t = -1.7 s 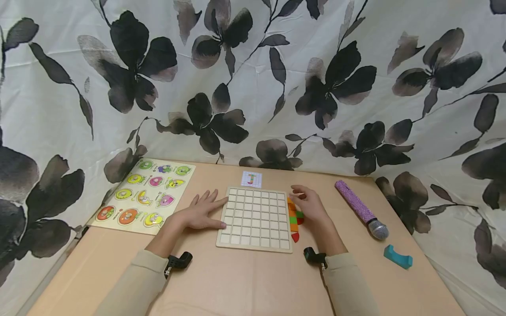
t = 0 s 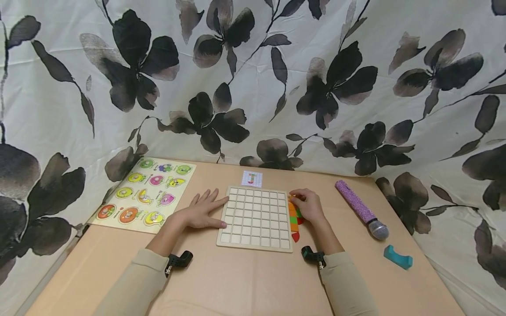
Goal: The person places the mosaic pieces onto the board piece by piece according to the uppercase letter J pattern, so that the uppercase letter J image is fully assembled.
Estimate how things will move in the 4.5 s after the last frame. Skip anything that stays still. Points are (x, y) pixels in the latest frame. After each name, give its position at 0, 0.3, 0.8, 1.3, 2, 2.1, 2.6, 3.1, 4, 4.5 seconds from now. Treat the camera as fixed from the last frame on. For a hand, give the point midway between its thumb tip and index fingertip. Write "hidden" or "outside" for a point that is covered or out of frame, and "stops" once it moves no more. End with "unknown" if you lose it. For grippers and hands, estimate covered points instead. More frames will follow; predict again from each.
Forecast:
orange square mosaic tile: (292, 199) (294, 196) (292, 187) (280, 186) (260, 184) (258, 185) (252, 192) (252, 194) (249, 198) (249, 199)
right hand: (290, 196) (294, 192) (292, 187) (279, 186) (260, 183) (259, 185) (253, 193) (251, 195) (249, 199) (249, 199)

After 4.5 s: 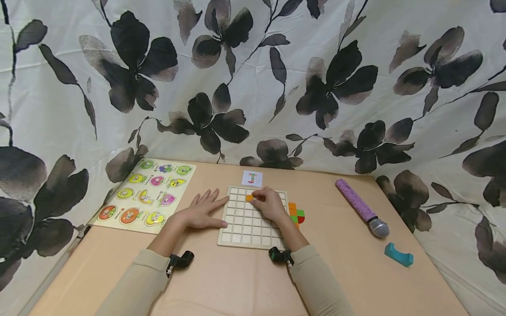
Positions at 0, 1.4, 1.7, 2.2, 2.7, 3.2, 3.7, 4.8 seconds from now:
right hand: (249, 199) (266, 188) (279, 188) (290, 193) (298, 201) (297, 210) stops

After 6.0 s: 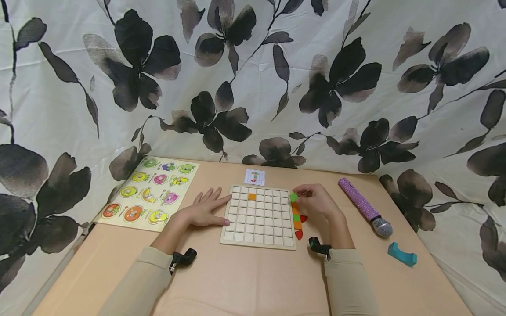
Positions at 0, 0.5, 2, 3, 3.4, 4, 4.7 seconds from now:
green square mosaic tile: (294, 197) (284, 192) (261, 194) (261, 196) stops
right hand: (294, 196) (285, 193) (260, 196) (260, 197) (260, 198) (260, 198) (260, 193)

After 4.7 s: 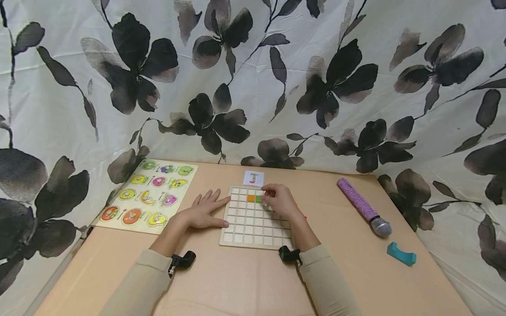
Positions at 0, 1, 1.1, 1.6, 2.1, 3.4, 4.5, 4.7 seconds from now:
right hand: (259, 194) (279, 190) (281, 190) (288, 192) (292, 197) (291, 205) stops

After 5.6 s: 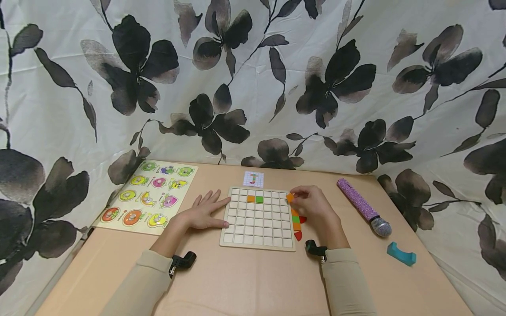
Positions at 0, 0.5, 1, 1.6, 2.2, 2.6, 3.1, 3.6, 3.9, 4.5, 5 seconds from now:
orange square mosaic tile: (290, 197) (285, 196) (278, 196) (273, 196) (270, 197) stops
right hand: (290, 198) (285, 195) (277, 196) (272, 196) (270, 197) (268, 199) (268, 200) (267, 200) (267, 201) (267, 201) (273, 193)

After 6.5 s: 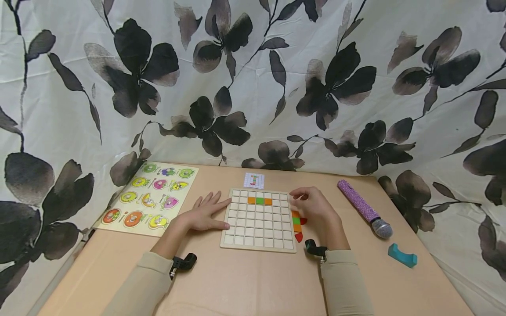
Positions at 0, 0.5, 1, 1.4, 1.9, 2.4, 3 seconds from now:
right hand: (290, 200) (292, 208) (293, 212) stops

